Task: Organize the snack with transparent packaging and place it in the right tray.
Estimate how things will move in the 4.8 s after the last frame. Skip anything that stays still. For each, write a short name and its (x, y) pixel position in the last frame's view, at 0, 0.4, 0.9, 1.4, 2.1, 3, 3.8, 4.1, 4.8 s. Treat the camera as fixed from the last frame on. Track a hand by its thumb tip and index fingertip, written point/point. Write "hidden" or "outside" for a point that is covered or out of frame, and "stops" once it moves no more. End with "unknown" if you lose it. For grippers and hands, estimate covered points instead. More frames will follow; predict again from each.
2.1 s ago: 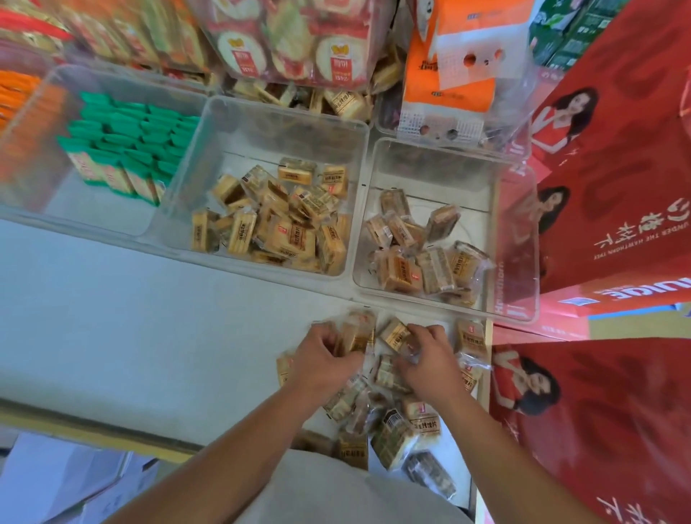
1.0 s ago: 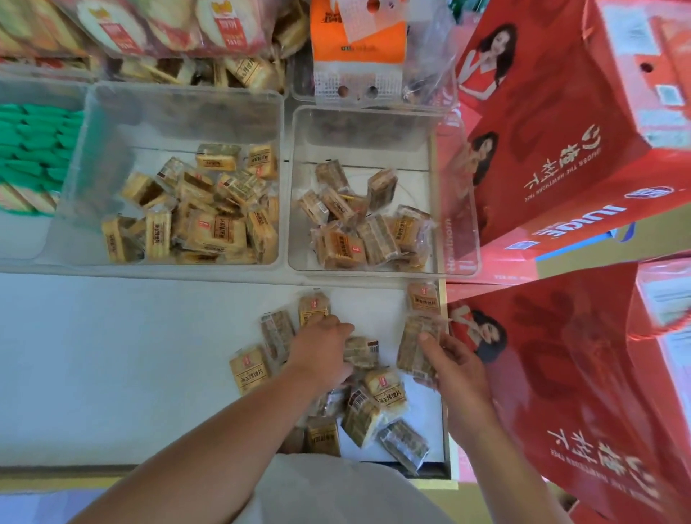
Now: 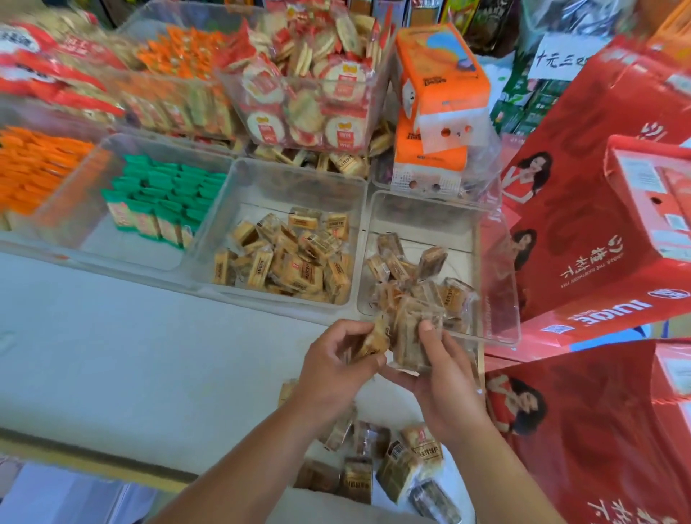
brown snack in clear wrapper: (317, 476) (317, 476) (317, 476) (317, 476) (317, 476) (317, 476) (318, 456) (320, 451) (313, 368)
brown snack in clear wrapper: (435, 503) (435, 503) (435, 503) (435, 503) (435, 503) (435, 503) (424, 457) (415, 435) (368, 368)
brown snack in clear wrapper: (330, 368) (330, 368) (330, 368) (331, 363) (376, 297) (384, 274) stops
brown snack in clear wrapper: (361, 354) (361, 354) (361, 354) (360, 354) (437, 305) hidden hidden hidden hidden
brown snack in clear wrapper: (413, 333) (420, 250) hidden hidden hidden hidden hidden hidden hidden
yellow snack in clear wrapper: (373, 339) (336, 276) hidden hidden hidden hidden hidden hidden hidden
left hand: (382, 357)/(375, 331) (347, 295)/(327, 247) (309, 306)/(308, 290) (344, 377)/(316, 357) (373, 312)/(374, 287) (328, 406)/(335, 401) (321, 474)/(299, 422) (315, 471)/(309, 424) (321, 388)/(301, 371)
right hand: (420, 327)/(410, 321) (409, 243)/(431, 238) (387, 336)/(386, 328) (350, 359)/(373, 356) (443, 304)/(451, 308) (417, 420)/(416, 415) (386, 455)/(430, 428) (393, 435)/(411, 411) (358, 385)/(372, 366)

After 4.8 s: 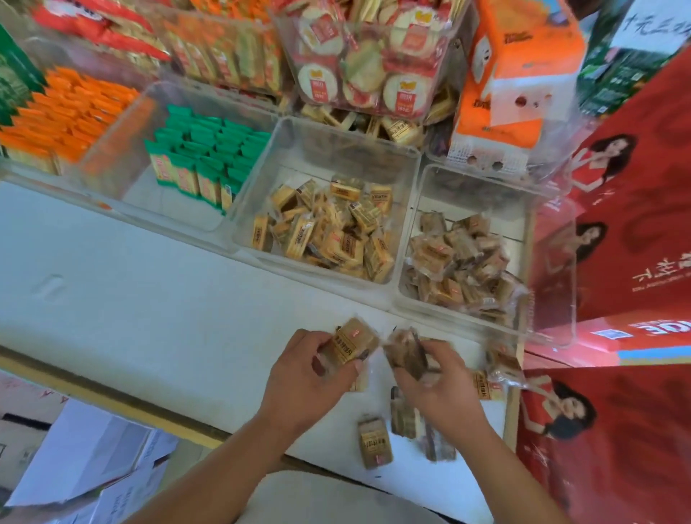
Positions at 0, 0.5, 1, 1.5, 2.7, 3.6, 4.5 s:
brown snack in clear wrapper: (349, 345) (439, 253) stops
brown snack in clear wrapper: (405, 351) (491, 293) (491, 293) (491, 293) hidden hidden hidden
brown snack in clear wrapper: (400, 415) (400, 415) (400, 415) (400, 415) (400, 415) (400, 415) (409, 399)
brown snack in clear wrapper: (504, 365) (504, 365) (499, 362) (464, 373) (463, 309) (522, 295) (522, 295)
yellow snack in clear wrapper: (487, 385) (487, 385) (487, 385) (487, 385) (487, 385) (487, 385) (476, 421)
brown snack in clear wrapper: (437, 443) (437, 443) (437, 443) (433, 448) (494, 314) hidden hidden
left hand: (360, 367)/(340, 348) (429, 296)/(423, 284) (374, 417)/(377, 408) (448, 464)/(428, 410) (443, 361)/(462, 347) (363, 365)/(371, 364) (398, 413)/(387, 389)
right hand: (397, 368)/(412, 351) (524, 305)/(524, 302) (475, 386)/(500, 363) (460, 397)/(483, 398) (476, 338)/(481, 324) (466, 378)/(477, 355) (469, 443)/(482, 408)

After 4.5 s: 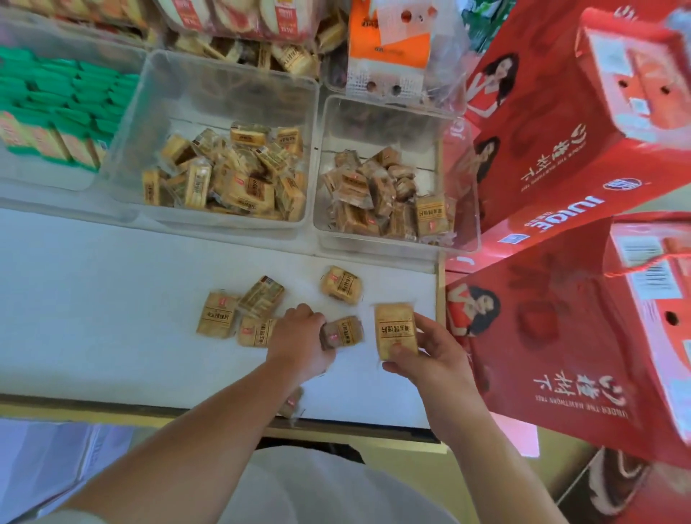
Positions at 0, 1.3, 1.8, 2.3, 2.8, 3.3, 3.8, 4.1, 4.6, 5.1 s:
yellow snack in clear wrapper: (324, 340) (324, 340) (324, 340) (317, 354) (324, 344) (270, 346) (274, 318) (287, 302) (268, 118) (268, 118)
brown snack in clear wrapper: (290, 404) (290, 404) (290, 404) (294, 391) (268, 366) (244, 338) (246, 315) (237, 303) (227, 230) (367, 186)
brown snack in clear wrapper: (341, 332) (352, 152) hidden hidden hidden hidden hidden hidden hidden hidden
yellow snack in clear wrapper: (395, 330) (406, 190) (278, 180) stops
left hand: (334, 348)/(322, 329) (342, 194)/(335, 162) (231, 249)/(234, 239) (267, 400)/(261, 352) (248, 376)/(235, 363) (210, 349)/(211, 338) (213, 346)/(195, 300) (211, 324)/(187, 288) (202, 232)/(184, 212) (260, 256)/(261, 242)
right hand: (393, 351)/(402, 319) (395, 196)/(425, 165) (257, 161)/(278, 150) (318, 343)/(323, 333) (298, 356)/(340, 324) (274, 356)/(259, 327) (236, 317)/(255, 292) (257, 303)/(260, 280) (272, 154)/(289, 152) (367, 183)/(375, 187)

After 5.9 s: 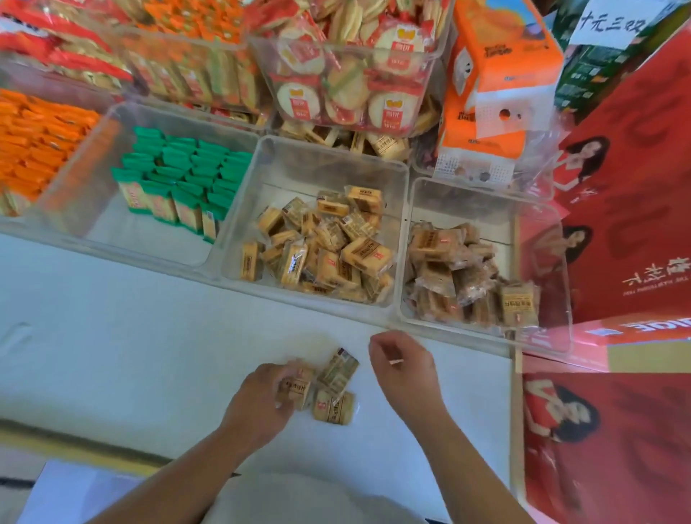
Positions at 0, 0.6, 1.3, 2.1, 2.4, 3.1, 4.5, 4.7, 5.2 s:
clear plastic tray of yellow snacks: (318, 221) (318, 221) (318, 221) (318, 221) (318, 221) (318, 221) (318, 221) (318, 221) (313, 245)
yellow snack in clear wrapper: (296, 386) (289, 379) (345, 402) (331, 388) (306, 383) hidden hidden hidden hidden
yellow snack in clear wrapper: (339, 370) (345, 366) hidden hidden (372, 405) (350, 286) hidden hidden hidden
yellow snack in clear wrapper: (334, 406) (334, 406) (334, 406) (320, 411) (290, 425) (247, 422) hidden hidden hidden
yellow snack in clear wrapper: (406, 356) (406, 356) (399, 355) (388, 372) (376, 365) (370, 254) (336, 251) hidden hidden
left hand: (290, 404)/(298, 372) (293, 406)/(296, 361) (318, 383)/(321, 374) (323, 415)/(324, 391) (282, 415)/(295, 403) (258, 260)/(261, 257) (277, 276)/(280, 273) (288, 290)/(299, 287) (280, 309)/(288, 311)
right hand: (376, 347)/(372, 342) (326, 375)/(344, 353) (400, 361)/(401, 362) (371, 378)/(398, 376) (360, 375)/(379, 379) (354, 253)/(362, 263) (325, 258)/(350, 237) (333, 250)/(337, 250) (343, 323)/(350, 320)

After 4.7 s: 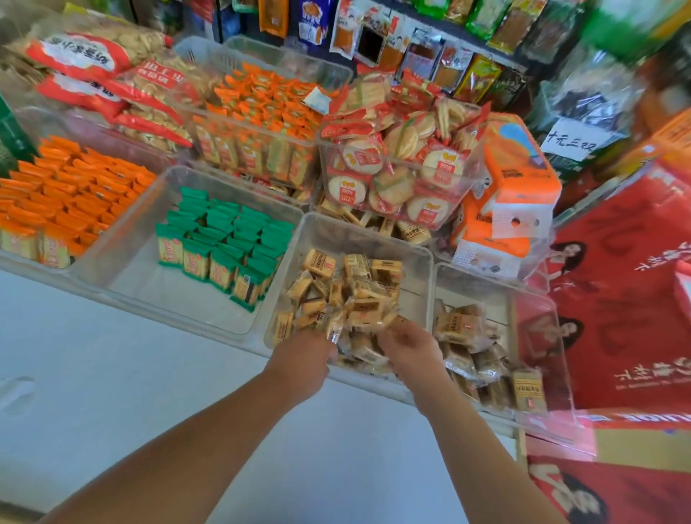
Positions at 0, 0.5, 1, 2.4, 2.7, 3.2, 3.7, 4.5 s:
clear plastic tray of yellow snacks: (349, 294) (347, 317) (332, 388) (301, 481) stops
yellow snack in clear wrapper: hidden hidden hidden (362, 416) (358, 404) (401, 402) (393, 402) (358, 407)
yellow snack in clear wrapper: hidden hidden hidden (326, 513) (326, 513) (326, 513) (326, 513) outside
left hand: (326, 362)/(335, 359) (322, 383)/(328, 385) (316, 486)/(293, 501) (359, 414)/(351, 398) (348, 409)/(340, 408) (365, 434)/(364, 407) (350, 450)/(362, 422) (355, 519)/(346, 456)
right hand: (382, 332)/(383, 330) (385, 402)/(389, 399) (374, 466)/(392, 516) (384, 427)/(392, 405) (361, 421)/(369, 396) (395, 416)/(411, 397) (392, 417)/(404, 395) (388, 449)/(392, 431)

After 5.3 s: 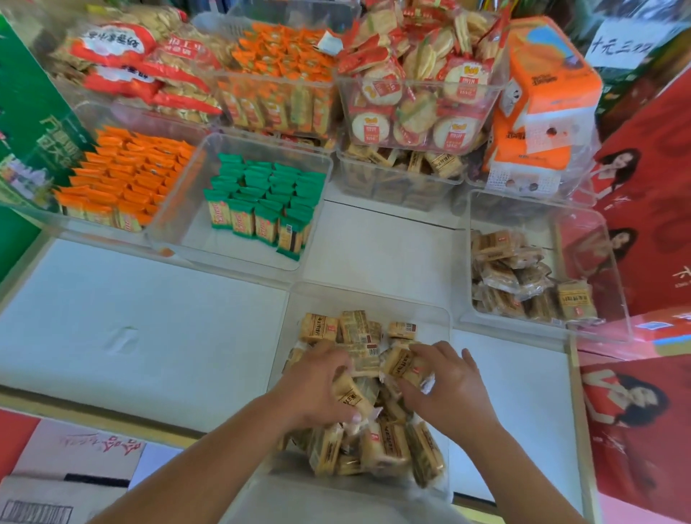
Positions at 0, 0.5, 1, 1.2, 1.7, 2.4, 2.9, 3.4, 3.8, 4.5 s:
yellow snack in clear wrapper: (406, 365) (446, 350) (421, 347) (407, 354) hidden hidden hidden hidden hidden hidden
yellow snack in clear wrapper: (353, 394) (398, 371) (401, 375) (402, 388) (410, 366) (402, 367) (407, 358) (401, 361) (405, 356) (407, 357)
yellow snack in clear wrapper: hidden hidden hidden hidden hidden (377, 378) (384, 377) (377, 381) (400, 384) (410, 375)
left hand: (358, 414)/(352, 374) (394, 353)/(391, 344) (400, 385)/(393, 344) (393, 395)/(394, 363) (403, 367)/(405, 342) (376, 377)/(368, 368) (394, 386)/(389, 352) (381, 393)/(371, 376) (401, 393)/(394, 385) (380, 443)/(379, 424)
right hand: (398, 381)/(408, 349) (438, 361)/(446, 344) (434, 366)/(422, 337) (427, 375)/(413, 348) (424, 370)/(415, 343) (417, 388)/(412, 361) (429, 370)/(421, 351) (421, 391)/(414, 364) (418, 378)/(413, 361) (404, 426)/(412, 405)

